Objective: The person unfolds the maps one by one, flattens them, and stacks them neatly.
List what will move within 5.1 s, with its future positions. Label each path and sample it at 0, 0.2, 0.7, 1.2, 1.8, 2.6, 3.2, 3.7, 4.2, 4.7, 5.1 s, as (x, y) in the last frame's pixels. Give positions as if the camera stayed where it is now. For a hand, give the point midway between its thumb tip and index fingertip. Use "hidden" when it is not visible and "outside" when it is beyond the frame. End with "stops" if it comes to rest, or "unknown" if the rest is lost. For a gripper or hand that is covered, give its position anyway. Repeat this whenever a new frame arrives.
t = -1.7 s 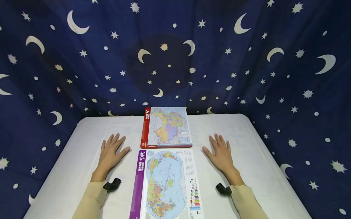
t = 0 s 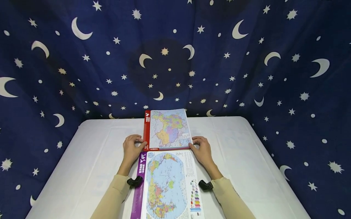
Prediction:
left hand: (149, 143) (150, 144) (148, 143) (145, 143) (141, 143) (133, 143) (128, 144) (124, 144) (119, 144) (114, 144) (109, 144)
right hand: (196, 145) (196, 145) (197, 145) (199, 143) (204, 142) (210, 141) (215, 142) (218, 143) (223, 142) (227, 142) (232, 142)

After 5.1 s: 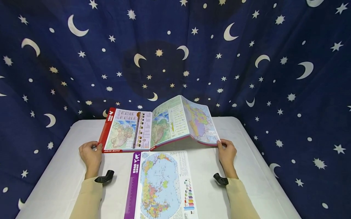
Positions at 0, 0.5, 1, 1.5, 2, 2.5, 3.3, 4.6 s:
left hand: (102, 144) (98, 145) (94, 146) (92, 147) (91, 144) (90, 150) (110, 161) (133, 192)
right hand: (225, 141) (228, 141) (230, 142) (232, 143) (232, 142) (232, 145) (214, 161) (197, 184)

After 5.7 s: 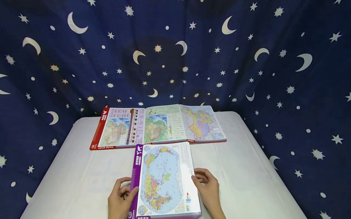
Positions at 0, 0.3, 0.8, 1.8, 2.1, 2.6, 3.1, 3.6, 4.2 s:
purple-edged folding world map: (165, 179) (163, 178) (164, 175) (165, 161) (165, 158) (165, 150) (165, 144) (164, 140) (163, 137)
left hand: (140, 184) (138, 182) (139, 178) (141, 165) (142, 161) (143, 153) (143, 147) (142, 143) (143, 139)
right hand: (199, 174) (199, 173) (200, 170) (199, 156) (199, 153) (198, 148) (197, 143) (195, 141) (194, 141)

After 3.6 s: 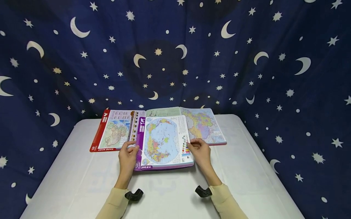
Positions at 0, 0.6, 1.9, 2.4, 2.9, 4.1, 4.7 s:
purple-edged folding world map: (163, 142) (163, 139) (163, 135) (163, 132) (162, 130) (161, 125) (162, 125)
right hand: (194, 143) (193, 143) (191, 140) (190, 139) (191, 139) (190, 134) (193, 133)

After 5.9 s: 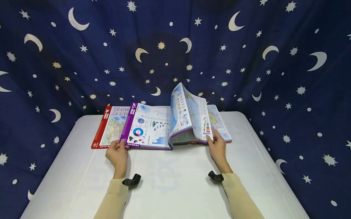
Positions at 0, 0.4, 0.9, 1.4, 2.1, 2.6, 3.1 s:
left hand: (128, 140) (122, 141) (114, 142) (102, 144) (97, 144) stops
right hand: (215, 132) (219, 132) (224, 132) (228, 132) (231, 132) stops

